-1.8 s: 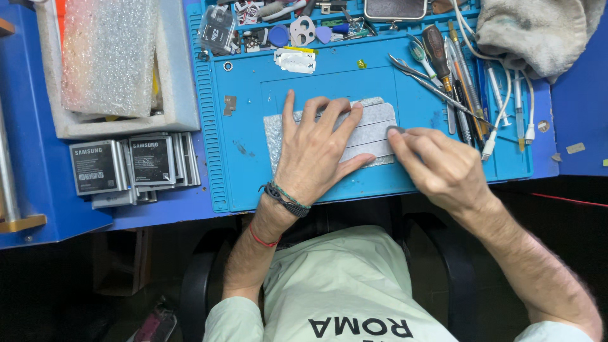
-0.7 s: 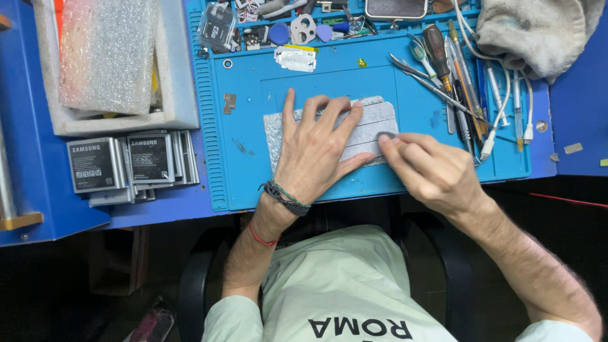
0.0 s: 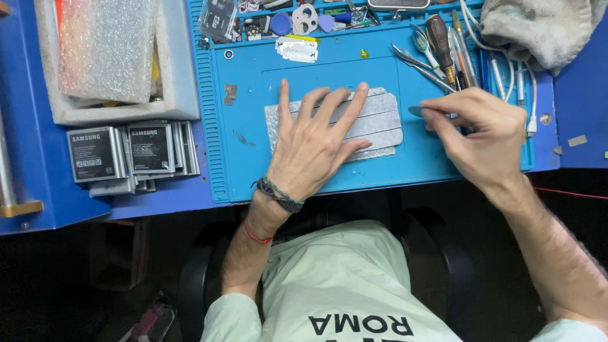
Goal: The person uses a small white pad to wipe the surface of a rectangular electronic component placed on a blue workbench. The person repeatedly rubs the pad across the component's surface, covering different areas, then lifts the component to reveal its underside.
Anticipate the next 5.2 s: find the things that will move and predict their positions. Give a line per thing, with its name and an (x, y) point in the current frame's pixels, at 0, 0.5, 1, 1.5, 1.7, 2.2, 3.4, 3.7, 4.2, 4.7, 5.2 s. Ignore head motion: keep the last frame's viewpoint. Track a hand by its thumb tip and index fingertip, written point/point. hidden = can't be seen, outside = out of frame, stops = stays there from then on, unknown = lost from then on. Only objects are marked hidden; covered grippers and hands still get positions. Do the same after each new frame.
small thin gray pad (scraper pick): (417, 111) (401, 125) (398, 124) (396, 128) (396, 130) (397, 129) (392, 131) (389, 134) (385, 137) (390, 126) (386, 126)
left hand: (369, 144)/(365, 86) (340, 151)/(339, 109) (337, 151)/(330, 109) (336, 152)/(331, 109) (336, 153)/(330, 109) (337, 153)/(328, 108) (337, 153)/(328, 110) stops
right hand: (427, 106)/(424, 103) (407, 120)/(405, 112) (402, 116)/(397, 109) (404, 119)/(396, 114) (404, 121)/(395, 118) (406, 122)/(398, 116) (398, 124)/(393, 118) (391, 130)/(391, 120) (387, 133)/(387, 123) (394, 118)/(392, 113) (392, 116)/(390, 111)

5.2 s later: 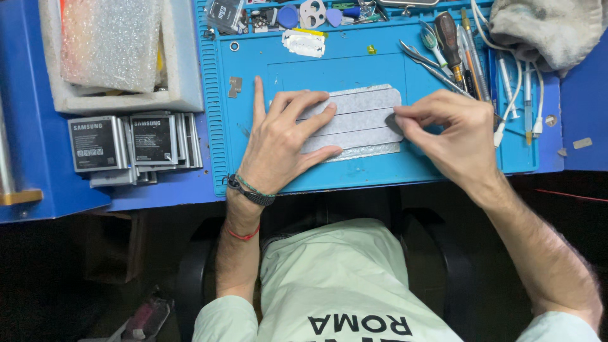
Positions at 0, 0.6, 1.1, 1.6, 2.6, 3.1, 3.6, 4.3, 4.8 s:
small thin gray pad (scraper pick): (393, 123) (377, 135) (372, 135) (383, 131) (381, 124) (372, 125) (364, 134) (375, 126) (363, 131)
left hand: (341, 151)/(335, 110) (341, 151)/(335, 111) (341, 151)/(334, 111) (341, 150)/(333, 110) (341, 151)/(334, 109) (340, 151)/(333, 109) (309, 159)/(292, 103) (309, 160)/(297, 108) (308, 158)/(298, 110)
right hand: (399, 113)/(398, 108) (380, 128)/(382, 125) (373, 130)/(377, 126) (386, 121)/(395, 124) (383, 113)/(391, 114) (371, 117)/(383, 116) (362, 128)/(373, 132) (378, 115)/(386, 119) (364, 121)/(373, 125)

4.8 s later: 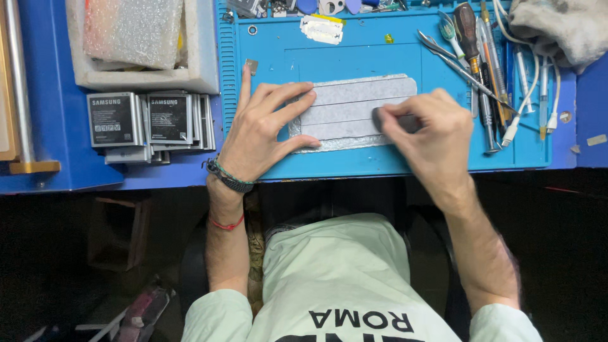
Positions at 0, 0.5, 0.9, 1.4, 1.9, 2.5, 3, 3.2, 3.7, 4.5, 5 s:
small thin gray pad (scraper pick): (378, 119) (364, 124) (384, 121) (387, 117) (376, 112) (362, 116) (362, 114) (356, 115) (337, 123) (347, 124) (327, 127)
right hand: (380, 109)/(389, 113) (364, 117)/(374, 122) (392, 109)/(397, 115) (393, 105)/(400, 110) (382, 101)/(389, 107) (364, 106)/(373, 113) (368, 103)/(374, 109) (357, 106)/(367, 110) (337, 113)/(350, 120) (348, 115)/(358, 121) (328, 115)/(341, 124)

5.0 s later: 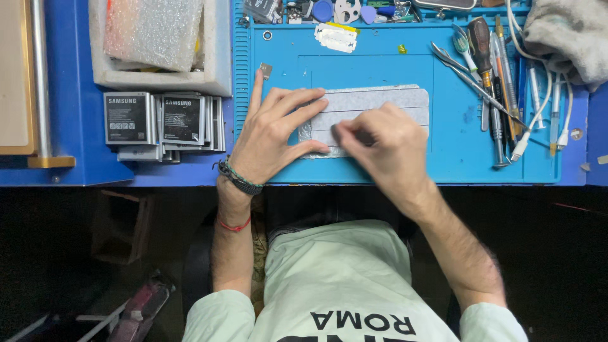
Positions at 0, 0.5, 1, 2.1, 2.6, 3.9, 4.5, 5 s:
small thin gray pad (scraper pick): (337, 134) (336, 131) (347, 121) (327, 121) (320, 126) (317, 136) (316, 139) (322, 136)
left hand: (331, 150)/(326, 100) (329, 152)/(326, 100) (319, 149)/(320, 93) (321, 148)/(313, 92) (322, 149)/(311, 87) (322, 149)/(308, 76) (322, 149)/(314, 81) (322, 148)/(314, 81)
right hand: (339, 122)/(351, 132) (338, 121)/(349, 127) (352, 110)/(361, 117) (327, 111)/(335, 112) (319, 115)/(329, 117) (316, 124)/(326, 126) (316, 129)/(324, 131) (323, 127)/(333, 128)

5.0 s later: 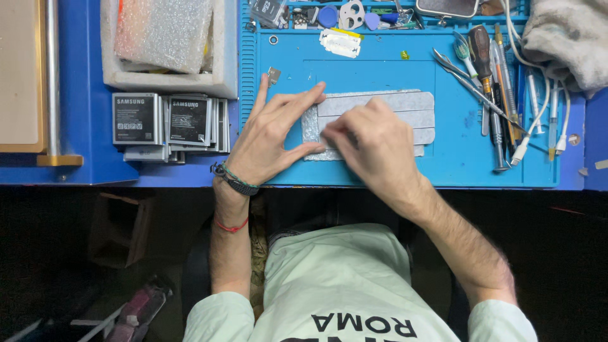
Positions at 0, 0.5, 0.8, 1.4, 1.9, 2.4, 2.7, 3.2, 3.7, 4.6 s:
small thin gray pad (scraper pick): (327, 139) (327, 142) (337, 140) (364, 139) (343, 144) (414, 132) (421, 134) (424, 142) (378, 143) (355, 136)
left hand: (326, 150)/(320, 84) (325, 149)/(323, 95) stops
right hand: (328, 130)/(338, 130) (328, 132)/(342, 139) (342, 128)/(353, 136) (365, 129)/(376, 135) (348, 134)/(356, 141) (424, 121)/(430, 131) (431, 123)/(436, 132) (432, 132)/(439, 139) (381, 133)/(390, 138) (356, 125)/(365, 131)

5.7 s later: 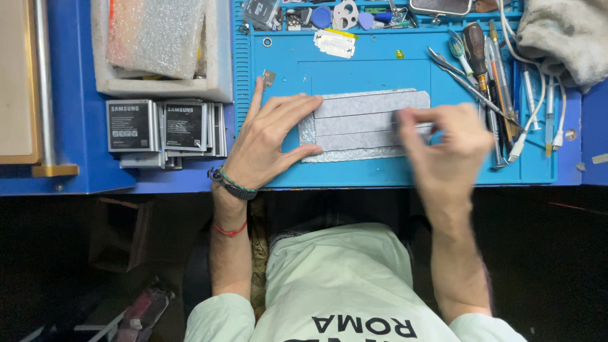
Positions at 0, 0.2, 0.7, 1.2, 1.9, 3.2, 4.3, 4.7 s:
small thin gray pad (scraper pick): (397, 122) (323, 133) (344, 127) (340, 121) (356, 126) (356, 110) (319, 111) (381, 108)
left hand: (323, 151)/(319, 100) (322, 152)/(318, 101) (324, 153)/(309, 85) (324, 151)/(308, 84) (325, 151)/(309, 84) (323, 153)/(305, 81) (322, 151)/(300, 80) (324, 152)/(288, 68)
right hand: (404, 108)/(409, 117) (326, 124)/(337, 130) (347, 117)/(354, 126) (345, 109)/(351, 119) (358, 115)/(368, 122) (362, 97)/(369, 107) (323, 102)/(337, 110) (391, 99)/(399, 107)

